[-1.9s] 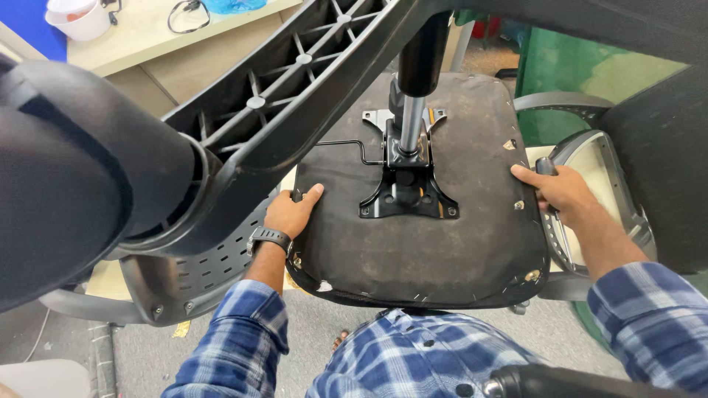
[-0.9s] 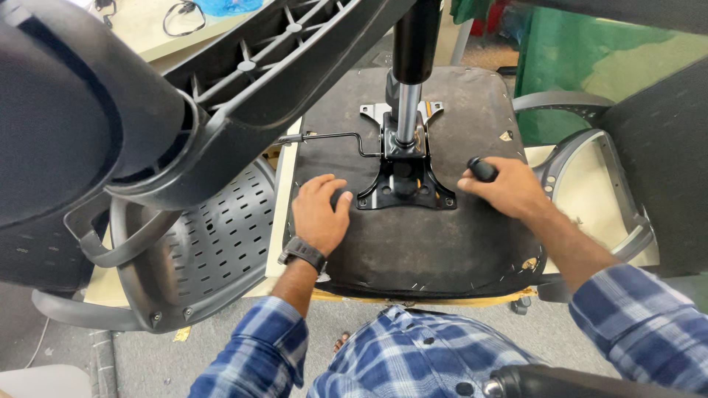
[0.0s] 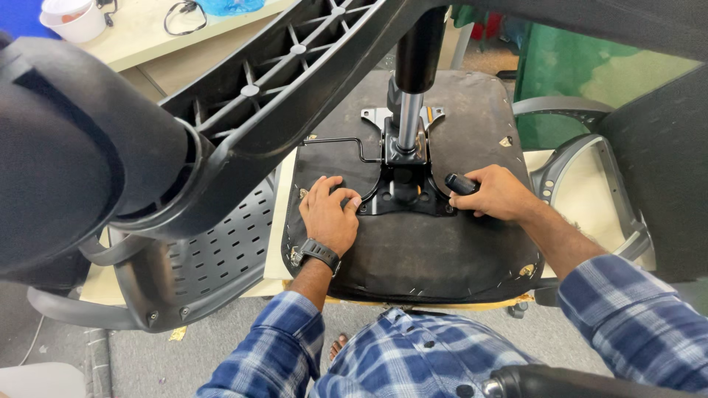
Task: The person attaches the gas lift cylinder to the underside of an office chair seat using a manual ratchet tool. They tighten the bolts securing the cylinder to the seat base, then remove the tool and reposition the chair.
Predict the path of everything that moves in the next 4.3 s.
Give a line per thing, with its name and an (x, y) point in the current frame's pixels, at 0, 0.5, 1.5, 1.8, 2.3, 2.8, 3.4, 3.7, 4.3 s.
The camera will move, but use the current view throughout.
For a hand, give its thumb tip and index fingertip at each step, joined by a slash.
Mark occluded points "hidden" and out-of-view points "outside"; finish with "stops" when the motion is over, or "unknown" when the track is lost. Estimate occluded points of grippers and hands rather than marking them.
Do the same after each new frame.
black-handled screwdriver: (465, 186) (463, 182) (465, 182) (464, 182) (473, 173) (418, 201) (497, 226) (563, 270) (646, 273)
left hand: (358, 202)/(357, 201) (358, 201)/(357, 199) (358, 199)/(357, 198) (358, 199)/(357, 198) (340, 178)/(349, 184) (375, 182)/(385, 191) (465, 222)/(461, 218) (551, 257)/(545, 253) (616, 241)/(609, 239)
right hand: (453, 202)/(458, 200) (452, 199)/(458, 197) (452, 199)/(457, 195) (453, 199)/(457, 197) (451, 185)/(470, 190) (412, 217)/(421, 194) (482, 237)/(499, 218) (544, 265)/(553, 257) (630, 252)/(630, 254)

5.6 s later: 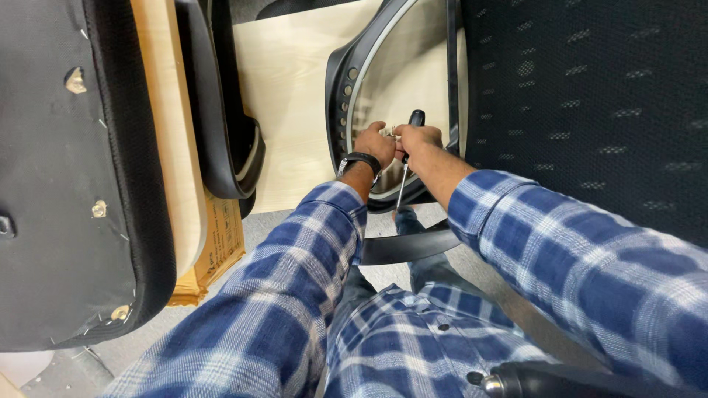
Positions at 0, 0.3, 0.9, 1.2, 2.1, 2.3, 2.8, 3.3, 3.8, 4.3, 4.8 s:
black-handled screwdriver: (408, 153) (408, 155) (413, 159) (426, 180) outside outside outside outside outside outside outside
small metal bolt: (394, 135) (394, 133) (395, 128) (403, 134) (327, 320) (333, 373) outside outside outside outside (57, 365)
small metal bolt: (386, 133) (387, 133) (389, 134) (384, 145) outside outside outside outside outside outside outside
left hand: (387, 139)/(381, 124) (391, 140)/(389, 133) (393, 135)/(389, 129) (398, 150)/(393, 136) outside outside outside outside outside outside outside
right hand: (397, 128)/(400, 132) (394, 135)/(397, 139) (398, 129)/(398, 132) (413, 141)/(409, 140) outside outside outside outside outside outside outside

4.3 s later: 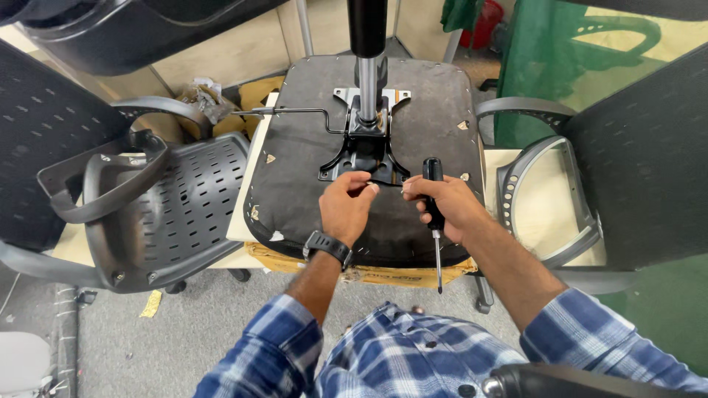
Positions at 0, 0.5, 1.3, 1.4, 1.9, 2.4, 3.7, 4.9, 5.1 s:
black-handled screwdriver: (436, 221) (433, 201) (442, 203) (440, 201) (436, 190) (434, 123) (413, 121) stops
small metal bolt: (405, 190) (404, 178) (409, 179) (407, 178) (402, 177) (401, 173) (400, 174) (386, 167) (386, 164)
small metal bolt: (366, 185) (346, 164) hidden hidden hidden hidden hidden hidden hidden
left hand: (374, 185)/(367, 176) (350, 165)/(343, 155) (386, 174)/(384, 166) (384, 175)/(384, 168) (386, 174)/(385, 169) (402, 176)/(396, 173) (400, 176)/(399, 171) (411, 165)/(410, 135) (409, 162)/(412, 135)
right hand: (409, 187)/(407, 187) (407, 172)/(406, 175) (415, 172)/(416, 182) (414, 171)/(413, 180) (405, 175)/(409, 181) (434, 100)/(438, 93) (408, 112)/(434, 83) (399, 117)/(420, 85) (401, 108)/(426, 77)

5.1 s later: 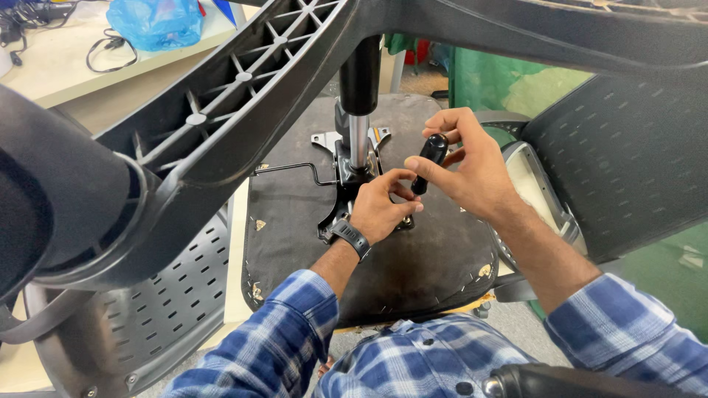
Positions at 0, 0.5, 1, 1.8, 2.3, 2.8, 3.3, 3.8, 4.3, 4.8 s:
left hand: (418, 206)/(413, 178) (412, 203)/(418, 175) (418, 204)/(412, 199) (411, 204)/(410, 196) (407, 208)/(403, 199) (377, 221)/(378, 213) (335, 218)/(330, 207) stops
right hand: (413, 163)/(432, 129) (429, 159)/(423, 133) (420, 160)/(423, 133) (419, 161)/(428, 132) (420, 161)/(433, 136) (427, 161)/(436, 138) (429, 168)/(438, 141) (428, 174)/(439, 148) (428, 174)/(435, 145) (421, 173)/(437, 146)

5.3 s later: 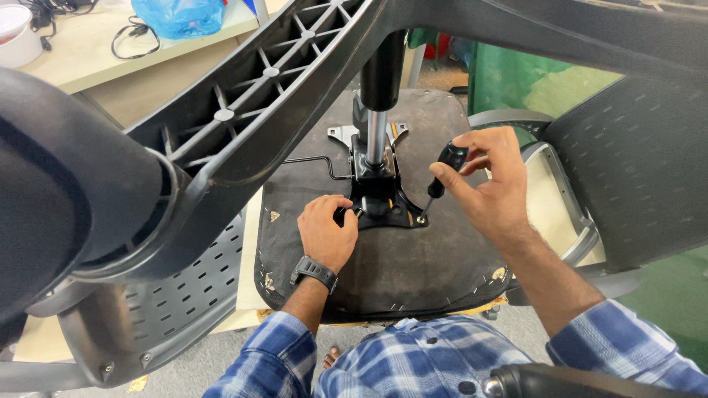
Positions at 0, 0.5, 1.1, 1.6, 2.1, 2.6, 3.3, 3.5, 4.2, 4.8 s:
black-handled screwdriver: (439, 180) (440, 178) (441, 182) (442, 182) (444, 182) (513, 222) (495, 251) (495, 251) (482, 252) (487, 249)
left hand: (350, 211)/(349, 206) (350, 212)/(348, 206) (350, 212)/(348, 206) (350, 212)/(348, 206) (349, 211)/(347, 202) (407, 219)/(411, 224) (403, 203)/(420, 219) (396, 200)/(415, 215) (395, 198)/(414, 216) (417, 208)/(414, 209)
right hand: (436, 167)/(456, 142) (445, 165)/(460, 138) (446, 171)/(468, 146) (436, 174)/(468, 144) (442, 168)/(473, 143) (478, 165)/(465, 168) (446, 209)/(422, 218) (445, 201)/(425, 213) (433, 210)/(424, 217) (447, 200)/(455, 206)

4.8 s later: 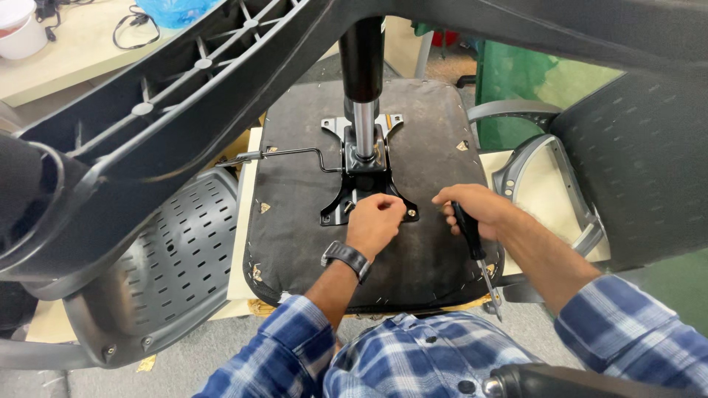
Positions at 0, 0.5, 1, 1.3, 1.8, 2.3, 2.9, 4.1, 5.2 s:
black-handled screwdriver: (475, 248) (495, 232) (427, 207) (430, 209) (429, 214) (428, 212) (443, 188) (418, 167) (432, 175)
left hand: (403, 206)/(401, 206) (412, 218)/(406, 214) (380, 206)/(381, 199) (334, 196)/(327, 187) (325, 200)/(313, 190) (327, 202)/(315, 193) (344, 206)/(336, 195) (412, 205)/(415, 195) (321, 188)/(317, 176)
right hand: (435, 197)/(443, 204) (435, 197)/(432, 198) (411, 217)/(414, 211) (411, 216)/(412, 208) (408, 219)/(411, 214) (407, 220)/(412, 215) (416, 191)/(423, 186) (413, 134)/(411, 124) (420, 198)/(417, 191)

